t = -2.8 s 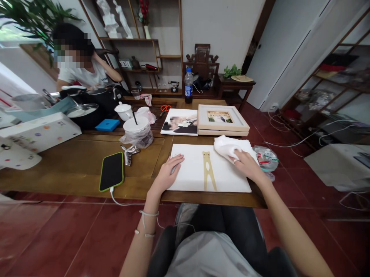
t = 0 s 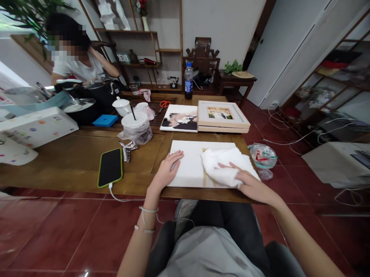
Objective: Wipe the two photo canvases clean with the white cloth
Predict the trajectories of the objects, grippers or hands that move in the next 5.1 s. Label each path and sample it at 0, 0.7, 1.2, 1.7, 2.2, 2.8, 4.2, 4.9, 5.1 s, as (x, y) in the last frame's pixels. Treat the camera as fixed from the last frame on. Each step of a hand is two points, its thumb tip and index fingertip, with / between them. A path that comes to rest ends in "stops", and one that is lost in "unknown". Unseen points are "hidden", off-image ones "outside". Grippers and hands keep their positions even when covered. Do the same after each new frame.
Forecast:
white cloth: (227, 165) (221, 155) (217, 170) (218, 147) (219, 178) (210, 145) (196, 168) (210, 150) (210, 157)
left hand: (180, 161)/(186, 156) (181, 162)/(186, 156) (180, 162)/(186, 156) (181, 162)/(186, 157) (180, 161)/(187, 156) (180, 162)/(187, 156) (175, 156)/(180, 148) (180, 161)/(186, 155) (180, 161)/(186, 155)
right hand: (240, 186)/(222, 179) (220, 173)/(213, 176) (229, 190)/(213, 185) (210, 155)/(202, 152) (221, 206)/(210, 209) (202, 155)/(193, 148) (185, 188)/(179, 187) (206, 163)/(197, 157) (203, 175)/(194, 171)

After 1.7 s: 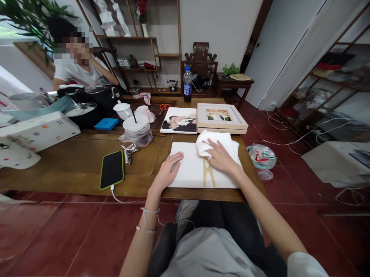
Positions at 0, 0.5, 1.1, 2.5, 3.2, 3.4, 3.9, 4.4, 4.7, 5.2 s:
white cloth: (217, 148) (218, 179) (209, 147) (196, 169) (209, 151) (209, 158) (207, 163) (192, 149) (214, 147) (234, 158)
left hand: (180, 163)/(186, 158) (180, 163)/(186, 158) (180, 163)/(186, 157) (175, 158)/(180, 149) (180, 163)/(186, 157) stops
right hand: (209, 156)/(202, 153) (220, 206)/(209, 209) (201, 156)/(192, 150) (185, 189)/(180, 187) (206, 164)/(196, 158) (202, 175)/(194, 172) (211, 179)/(199, 175) (185, 154)/(177, 152) (206, 150)/(202, 149) (233, 175)/(224, 173)

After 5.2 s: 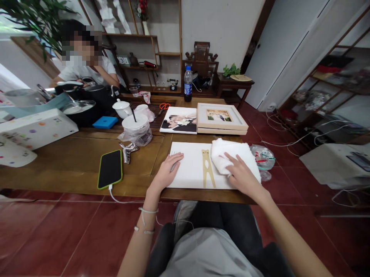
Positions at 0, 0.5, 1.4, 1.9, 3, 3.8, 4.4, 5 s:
white cloth: (234, 158) (231, 157) (232, 170) (226, 151) (224, 151) (219, 167) (216, 152) (212, 168)
right hand: (233, 176)/(224, 173) (230, 173)/(221, 170) (245, 190)/(231, 187) (218, 163)/(210, 157) (222, 159)/(214, 160) (229, 185)/(206, 176) (209, 166)/(202, 167) (218, 188)/(205, 188)

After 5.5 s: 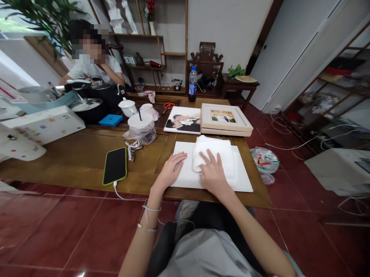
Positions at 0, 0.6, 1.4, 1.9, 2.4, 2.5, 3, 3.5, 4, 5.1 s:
white cloth: (214, 155) (220, 163) (205, 183) (212, 152) (210, 146) (222, 148) (242, 173) (235, 151) (240, 176) (231, 158)
right hand: (204, 173)/(198, 169) (225, 182)/(213, 182) (202, 211)/(192, 214) (205, 162)/(199, 158) (208, 154)/(199, 150) (221, 155)/(212, 151) (248, 193)/(233, 188) (237, 164)/(228, 163) (246, 197)/(235, 202) (230, 175)/(221, 176)

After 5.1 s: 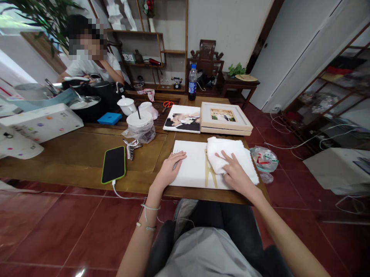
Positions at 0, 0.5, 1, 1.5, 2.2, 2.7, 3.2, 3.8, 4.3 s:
white cloth: (230, 157) (229, 166) (222, 152) (221, 175) (210, 159) (209, 161) (199, 176) (211, 150) (204, 143)
left hand: (182, 161)/(189, 158) (182, 161)/(189, 158) (182, 161)/(189, 158) (182, 161)/(188, 158) (181, 161)/(188, 154) (181, 160)/(188, 156) (179, 157)/(183, 148) (183, 161)/(188, 158) (183, 160)/(188, 158)
right hand: (229, 174)/(220, 175) (240, 187)/(226, 185) (217, 166)/(209, 167) (231, 199)/(217, 203) (201, 179)/(195, 175) (210, 175)/(202, 172) (190, 196)/(183, 197) (211, 162)/(203, 161) (205, 153)/(197, 152)

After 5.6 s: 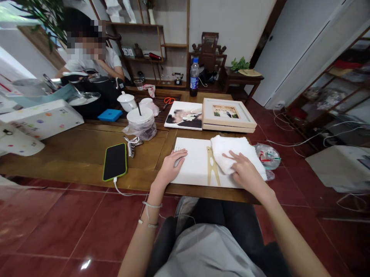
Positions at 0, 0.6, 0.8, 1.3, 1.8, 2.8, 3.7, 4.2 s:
white cloth: (236, 155) (234, 154) (229, 145) (232, 182) (222, 147) (217, 146) (222, 149) (207, 141)
right hand: (239, 173)/(230, 175) (233, 169)/(222, 165) (222, 156)/(214, 152) (240, 209)/(228, 216) (214, 156)/(205, 152) (212, 157)/(202, 152) (217, 160)/(210, 158) (205, 151)/(195, 148)

